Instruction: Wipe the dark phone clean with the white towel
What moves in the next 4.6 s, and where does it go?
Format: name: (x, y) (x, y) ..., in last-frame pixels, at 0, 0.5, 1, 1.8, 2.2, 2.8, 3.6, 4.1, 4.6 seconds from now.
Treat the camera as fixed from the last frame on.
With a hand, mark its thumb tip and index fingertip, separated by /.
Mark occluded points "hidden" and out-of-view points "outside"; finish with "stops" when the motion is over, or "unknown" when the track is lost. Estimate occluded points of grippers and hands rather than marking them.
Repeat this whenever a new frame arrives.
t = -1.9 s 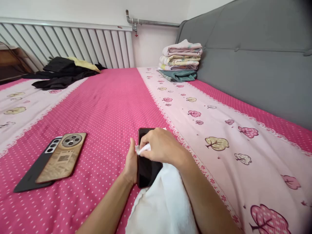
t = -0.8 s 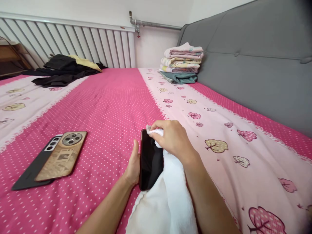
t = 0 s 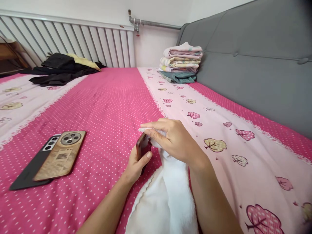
white towel: (166, 191) (165, 191) (166, 190) (166, 189) (165, 192) (166, 188) (164, 191) (161, 194) (160, 199)
left hand: (151, 152)/(147, 136) (152, 151)/(149, 136) (151, 153)/(150, 135) (152, 154)/(151, 135) (153, 153)/(153, 137) (152, 152)/(151, 134) (147, 149)/(147, 136) (152, 148)/(152, 135) (158, 155)/(154, 140)
right hand: (146, 130)/(139, 126) (146, 134)/(137, 132) (151, 128)/(144, 125) (155, 126)/(148, 124) (145, 141)/(133, 139) (153, 126)/(146, 123) (153, 131)/(153, 142) (144, 132)/(131, 129) (142, 142)/(132, 142)

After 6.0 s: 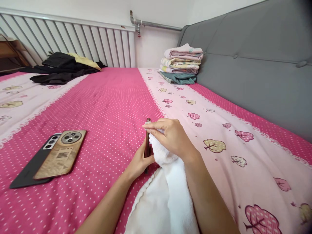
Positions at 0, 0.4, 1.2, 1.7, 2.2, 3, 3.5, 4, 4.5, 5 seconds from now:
dark smartphone: (147, 146) (149, 140) (145, 139) (143, 140) (142, 145) (146, 143) (145, 149) (144, 142) (149, 147) (149, 148)
white towel: (164, 189) (165, 191) (164, 189) (165, 187) (164, 190) (166, 187) (165, 191) (161, 200) (165, 190) (166, 190)
left hand: (160, 154)/(158, 139) (156, 152)/(155, 134) (147, 148)/(150, 142) (141, 148)/(139, 159) (140, 149)/(138, 162) (152, 151)/(149, 141) (161, 158)/(162, 145) (159, 158)/(157, 144) (163, 162)/(162, 148) (160, 158)/(161, 148)
right hand: (149, 130)/(142, 126) (150, 137)/(142, 136) (147, 138)/(137, 133) (152, 125)/(144, 118) (148, 135)/(136, 130) (153, 125)/(145, 123) (151, 132)/(142, 127) (141, 149)/(127, 145) (154, 127)/(146, 123) (153, 127)/(144, 123)

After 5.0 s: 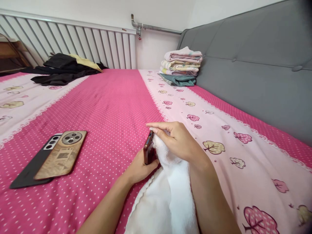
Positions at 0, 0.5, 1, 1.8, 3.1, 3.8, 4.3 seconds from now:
dark smartphone: (149, 149) (147, 144) (149, 144) (148, 144) (147, 144) (147, 140) (148, 144)
white towel: (166, 190) (166, 188) (166, 190) (164, 191) (164, 192) (163, 196) (163, 193)
left hand: (161, 159)/(162, 149) (156, 150)/(159, 145) (160, 160)/(159, 148) (159, 162)/(157, 149) (162, 161)/(157, 147) (158, 161)/(158, 154) (162, 162)/(157, 146)
right hand: (154, 129)/(145, 125) (153, 129)/(149, 125) (152, 134)/(147, 137) (149, 134)/(144, 134) (148, 135)/(143, 135) (151, 148)/(146, 151) (149, 137)/(144, 137)

